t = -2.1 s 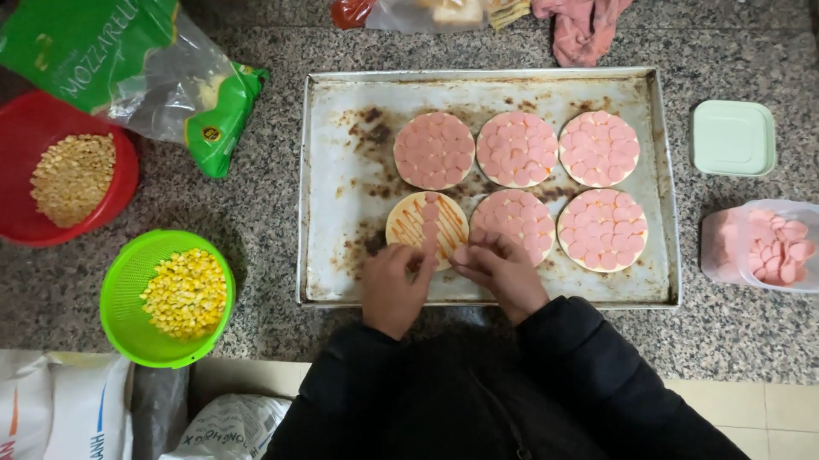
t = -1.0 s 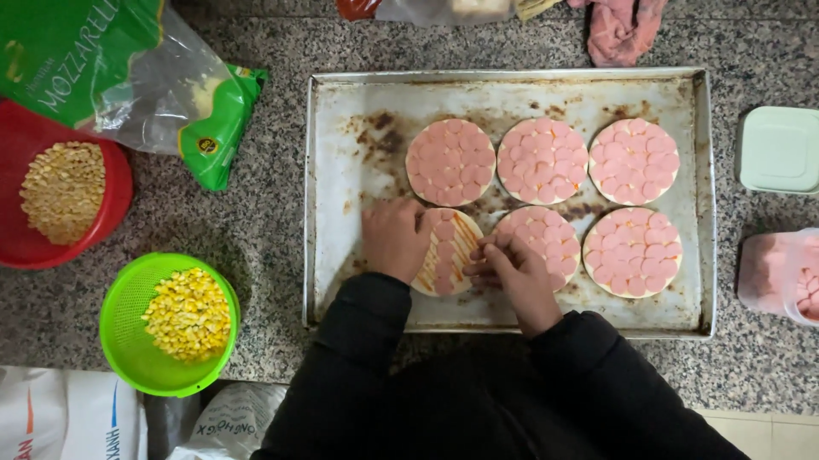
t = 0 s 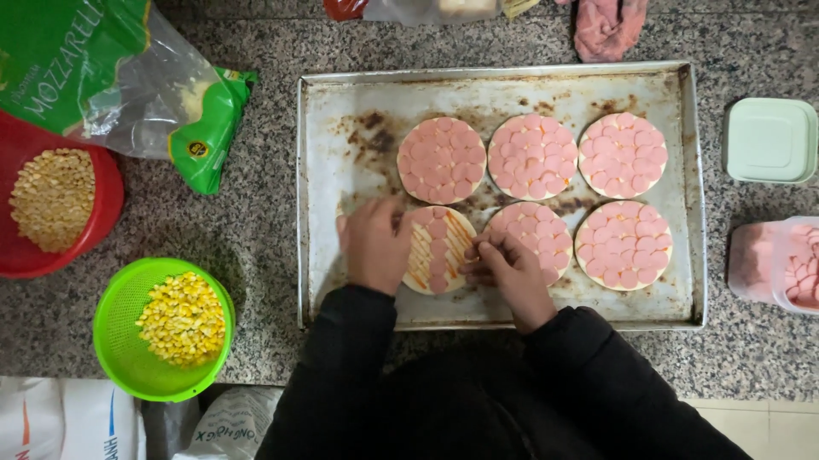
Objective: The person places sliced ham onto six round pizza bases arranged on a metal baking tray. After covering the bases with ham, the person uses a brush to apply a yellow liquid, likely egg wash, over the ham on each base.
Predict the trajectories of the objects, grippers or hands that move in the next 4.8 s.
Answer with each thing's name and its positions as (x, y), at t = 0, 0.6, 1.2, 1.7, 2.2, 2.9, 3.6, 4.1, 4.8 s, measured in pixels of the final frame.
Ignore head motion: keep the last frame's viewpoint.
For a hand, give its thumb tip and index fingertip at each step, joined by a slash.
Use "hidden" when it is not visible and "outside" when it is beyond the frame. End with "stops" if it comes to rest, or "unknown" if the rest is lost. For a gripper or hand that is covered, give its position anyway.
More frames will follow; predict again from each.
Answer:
handful of pink ham slices: hidden hidden hidden hidden outside (694, 292) (516, 313) (484, 285) (454, 264)
left hand: (413, 215)/(403, 216) (450, 272)/(441, 269) (585, 322)/(581, 318) (626, 339)/(605, 336) (649, 341)/(634, 330) (727, 347)/(727, 334) (498, 308)/(496, 299) (474, 294)/(476, 285) (448, 251)/(443, 250)
right hand: (482, 243)/(474, 243) (592, 255)/(581, 254) (799, 260)/(802, 244) (784, 272)/(779, 258) (805, 266)/(810, 247) (705, 277)/(669, 266) (508, 287)/(511, 318) (483, 275)/(484, 283) (452, 251)/(444, 247)

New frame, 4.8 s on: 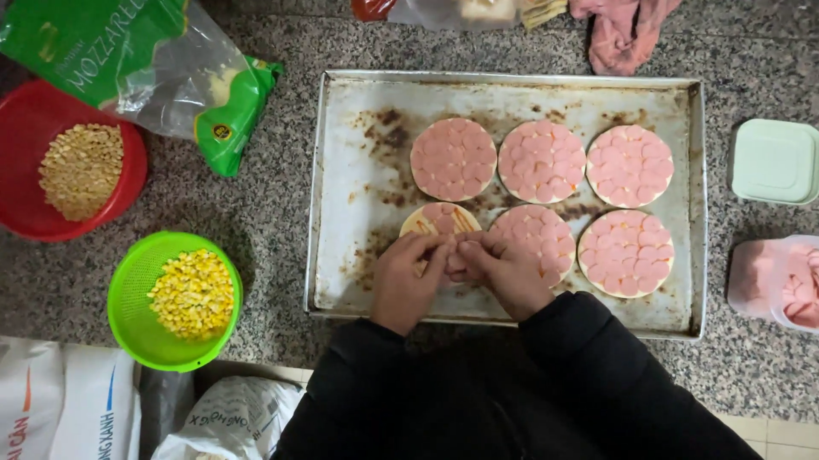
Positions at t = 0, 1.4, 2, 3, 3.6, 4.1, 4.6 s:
handful of pink ham slices: (457, 259) (470, 257) (476, 254) (469, 258) (472, 246) (489, 238) (491, 234)
left hand: (451, 243)/(447, 242) (406, 229)/(397, 230) (422, 214)/(408, 216) (461, 235)/(454, 241) (460, 225)/(455, 213) (470, 168)/(461, 167) (459, 161)/(448, 171)
right hand: (456, 247)/(448, 243) (470, 237)/(464, 239) (476, 236)/(473, 238) (463, 238)/(460, 244) (465, 229)/(462, 229) (491, 220)/(483, 223) (498, 216)/(489, 219)

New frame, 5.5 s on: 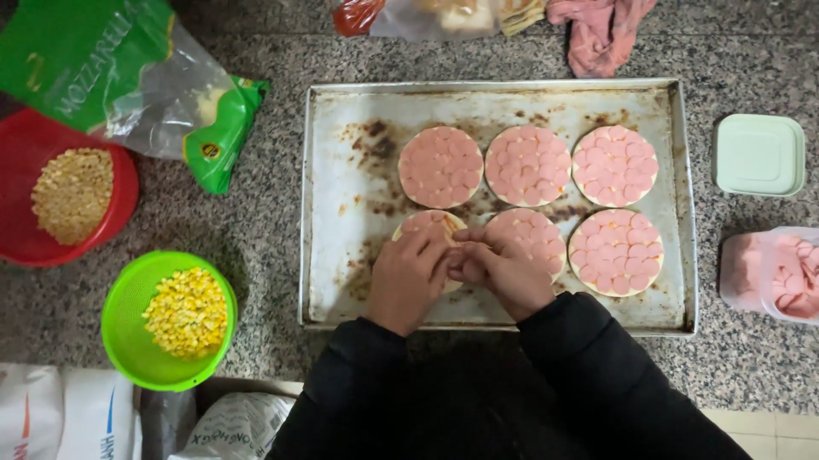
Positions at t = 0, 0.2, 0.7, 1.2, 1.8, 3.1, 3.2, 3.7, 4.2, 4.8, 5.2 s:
handful of pink ham slices: (463, 262) (457, 269) (476, 255) (481, 254) (461, 266) (460, 270) (457, 271) (447, 272) (448, 276) (457, 271) (450, 276)
left hand: (450, 258)/(448, 248) (436, 258)/(431, 257) (407, 245)/(403, 247) (401, 242)/(388, 250) (453, 269)/(448, 255) (395, 257)/(389, 264) (394, 255)/(389, 267) (438, 279)/(431, 270) (430, 276)/(426, 279) (401, 269)/(397, 279) (404, 270)/(394, 282)
right hand: (463, 246)/(452, 235) (457, 255)/(445, 246) (468, 264)/(461, 241) (466, 262)/(468, 251) (466, 249)/(448, 245) (454, 264)/(449, 264) (457, 258)/(448, 262) (450, 267)/(439, 268) (445, 274)/(439, 269) (457, 267)/(452, 262) (456, 267)/(444, 264)

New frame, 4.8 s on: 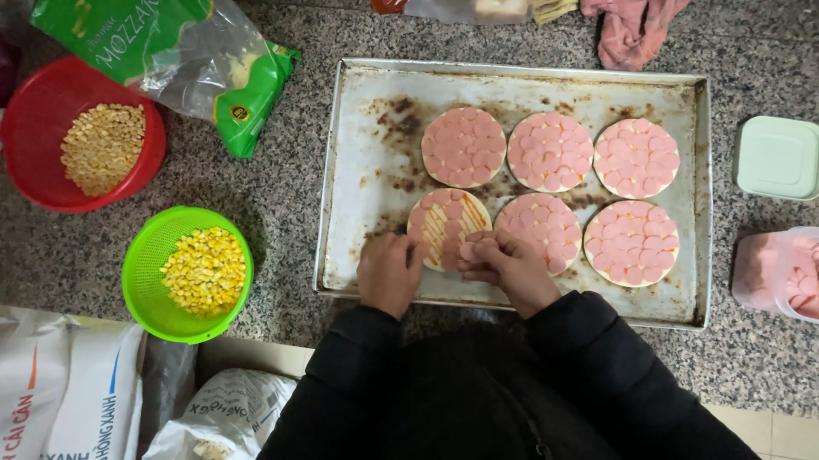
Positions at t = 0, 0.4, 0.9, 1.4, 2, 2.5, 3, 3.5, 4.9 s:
left hand: (417, 244)/(412, 254) (420, 246)/(409, 256) (441, 258)/(433, 257) (437, 263)/(425, 269) (432, 254)/(425, 269) (469, 252)/(465, 248) (469, 250)/(460, 246) (438, 235)/(430, 237) (472, 232)/(466, 233)
right hand: (473, 246)/(468, 242) (473, 244)/(460, 242) (465, 257)/(458, 242) (480, 245)/(478, 244) (475, 247)/(476, 246) (478, 238)/(476, 242) stops

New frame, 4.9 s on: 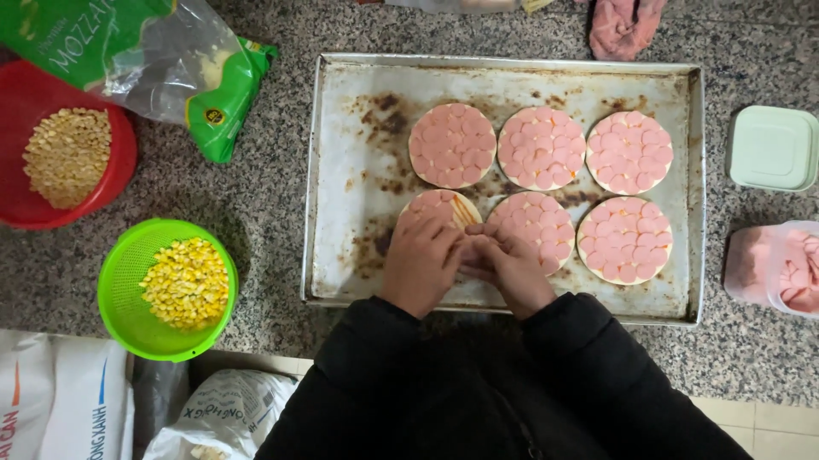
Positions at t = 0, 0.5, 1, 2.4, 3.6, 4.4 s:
left hand: (467, 237)/(461, 238) (418, 226)/(412, 225) (433, 229)/(421, 234) (431, 246)/(418, 257) (400, 222)/(394, 229) (427, 221)/(414, 229)
right hand: (473, 238)/(465, 228) (483, 233)/(480, 235) (478, 239)/(473, 229) (475, 238)/(477, 241) (477, 231)/(478, 237) (466, 242)/(461, 239)

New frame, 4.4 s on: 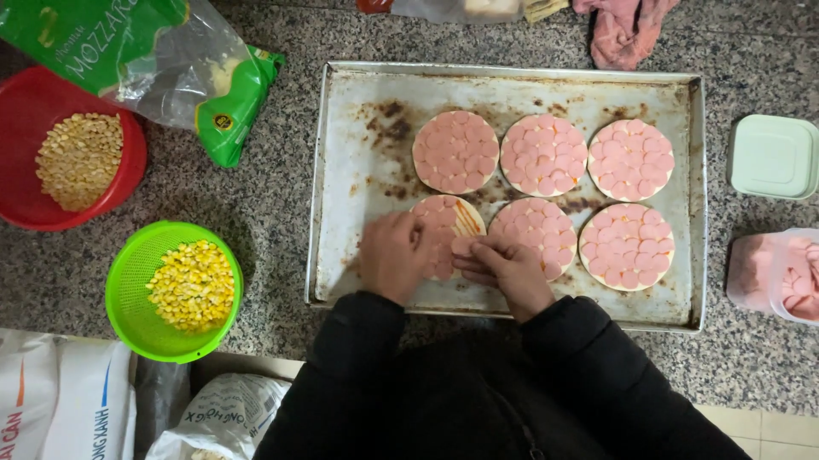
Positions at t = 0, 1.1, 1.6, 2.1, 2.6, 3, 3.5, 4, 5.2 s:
left hand: (431, 226)/(418, 234) (419, 240)/(411, 248) (464, 245)/(461, 235) (456, 216)/(449, 216) (468, 203)/(453, 206) (452, 207)/(437, 212) (461, 225)/(461, 219) (459, 236)/(460, 219) (649, 317)/(634, 298)
right hand: (470, 247)/(465, 244) (473, 247)/(467, 247) (469, 249)/(461, 247) (509, 231)/(499, 225) (512, 229)/(501, 231) (510, 230)/(499, 232) (506, 235)/(495, 233) (515, 239)/(504, 235) (789, 273)/(787, 258)

